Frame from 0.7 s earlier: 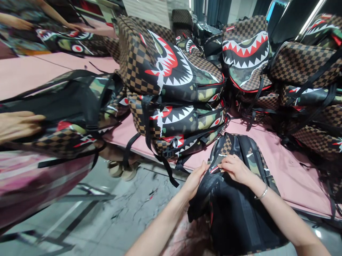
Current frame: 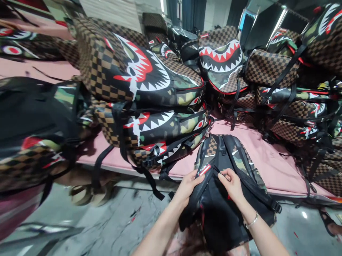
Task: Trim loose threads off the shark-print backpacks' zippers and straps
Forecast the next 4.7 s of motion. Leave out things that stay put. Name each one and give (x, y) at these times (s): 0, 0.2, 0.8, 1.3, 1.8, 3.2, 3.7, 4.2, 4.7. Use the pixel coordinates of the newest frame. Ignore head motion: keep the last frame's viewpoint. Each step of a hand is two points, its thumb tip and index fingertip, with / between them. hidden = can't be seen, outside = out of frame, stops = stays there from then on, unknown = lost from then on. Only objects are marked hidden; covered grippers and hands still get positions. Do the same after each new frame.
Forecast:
shark-print backpack with black padded back: (227, 192) (229, 192) (228, 190) (225, 189) (226, 187) (224, 188) (224, 189) (227, 191) (223, 184)
small thread snips: (220, 173) (221, 174) (220, 172) (220, 167) (220, 158) (212, 161) (218, 166) (219, 176) (216, 180)
left hand: (207, 176)/(208, 170) (208, 177)/(209, 170) (207, 177)/(208, 170) (205, 176)/(207, 169) (204, 176)/(207, 169) (207, 175)/(208, 169) (209, 179)/(210, 166) (213, 179)/(213, 166) (215, 185)/(215, 170)
right hand: (219, 175)/(220, 177) (218, 175)/(219, 176) (218, 174)/(219, 175) (217, 169)/(217, 168) (217, 164)/(216, 162) (208, 169)/(207, 166) (217, 170)/(216, 166) (218, 180)/(217, 172) (218, 183)/(214, 175)

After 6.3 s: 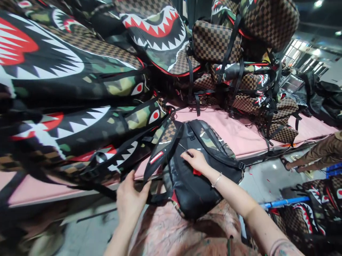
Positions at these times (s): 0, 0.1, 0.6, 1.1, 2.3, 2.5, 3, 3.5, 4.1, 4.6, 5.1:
shark-print backpack with black padded back: (197, 165) (196, 165) (200, 166) (201, 168) (203, 164) (202, 163) (201, 164) (202, 166) (202, 164) stops
small thread snips: (187, 152) (190, 155) (186, 164) (181, 165) (173, 188) (173, 186) (172, 188) (171, 190) (181, 186) (180, 188) (183, 183)
right hand: (181, 155)/(182, 158) (189, 157)/(190, 157) (189, 165)/(191, 163) (184, 165)/(185, 163) (163, 196)/(162, 190) (163, 197)/(165, 191) (163, 197)/(165, 193) (165, 196)/(167, 196) (176, 189)/(177, 182) (179, 189)/(176, 190) (179, 184)/(177, 184)

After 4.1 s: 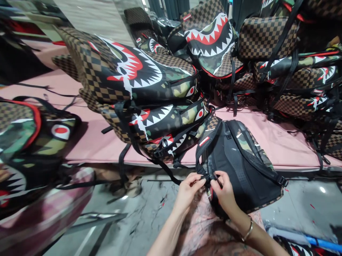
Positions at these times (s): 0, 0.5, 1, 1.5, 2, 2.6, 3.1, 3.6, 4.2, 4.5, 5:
small thread snips: (217, 181) (217, 182) (219, 178) (213, 171) (219, 174) (212, 180) (223, 178) (220, 181) (217, 177) (224, 165) (209, 180)
right hand: (213, 182)/(214, 176) (216, 184)/(213, 183) (217, 179)/(215, 178) (208, 172)/(208, 178) (217, 176)/(216, 171) (217, 183)/(215, 178) (222, 180)/(220, 177) (219, 182)/(217, 182) (212, 180)/(212, 174) (216, 168)/(216, 173) (204, 181)/(205, 177)

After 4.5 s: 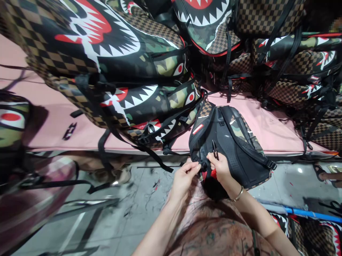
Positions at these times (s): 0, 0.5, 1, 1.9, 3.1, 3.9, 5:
shark-print backpack with black padded back: (229, 149) (226, 148) (228, 148) (225, 153) (230, 150) (231, 150) (222, 148)
small thread snips: (215, 151) (200, 166) (208, 154) (204, 154) (202, 176) (209, 163) (277, 159)
left hand: (202, 167)/(200, 164) (192, 166)/(189, 166) (182, 158)/(177, 149) (133, 202)/(133, 176) (195, 185)/(192, 157) (192, 172)/(194, 180) unknown
right hand: (207, 154)/(208, 159) (195, 168)/(196, 164) (200, 156)/(202, 161) (203, 158)/(204, 159) (205, 175)/(202, 176) (214, 165)/(211, 162) (270, 162)/(270, 157)

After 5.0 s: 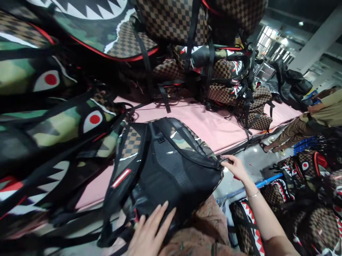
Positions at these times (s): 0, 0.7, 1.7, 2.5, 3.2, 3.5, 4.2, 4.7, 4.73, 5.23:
shark-print backpack with black padded back: (163, 174) (133, 185) (133, 186) (135, 184) (139, 180) stops
small thread snips: (224, 159) (179, 191) (177, 195) (178, 191) (173, 216) (188, 189) (178, 190) (174, 191) (174, 191) (187, 201)
right hand: (219, 165)/(219, 159) (158, 220)/(164, 204) (176, 200)/(178, 194) (182, 191)/(181, 189) (180, 212)/(175, 214) (184, 196)/(183, 188) (177, 193)/(176, 189) (177, 192)/(176, 191) (178, 191)/(177, 190) (181, 210)/(188, 213)

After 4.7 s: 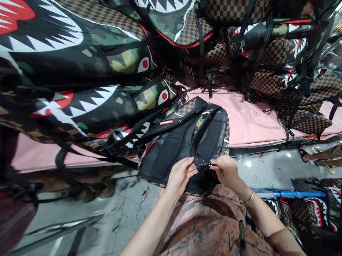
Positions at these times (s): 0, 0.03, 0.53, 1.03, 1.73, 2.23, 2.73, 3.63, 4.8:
small thread snips: (209, 164) (209, 164) (219, 177) (210, 175) (190, 175) (201, 173) (208, 156) (199, 171) (217, 162)
left hand: (196, 159)/(192, 163) (195, 159)/(192, 163) (194, 168)/(192, 160) (52, 189)/(77, 180) (183, 180)/(185, 189) (184, 178)/(186, 183) (192, 181)/(191, 174) (171, 180)/(172, 181) (197, 155)/(193, 156)
right hand: (212, 166)/(210, 165) (213, 166)/(211, 165) (213, 181)/(218, 186) (200, 182)/(206, 189) (192, 178)/(191, 174) (199, 174)/(198, 172) (197, 161)/(203, 164) (204, 172)/(202, 170) (206, 166)/(208, 164)

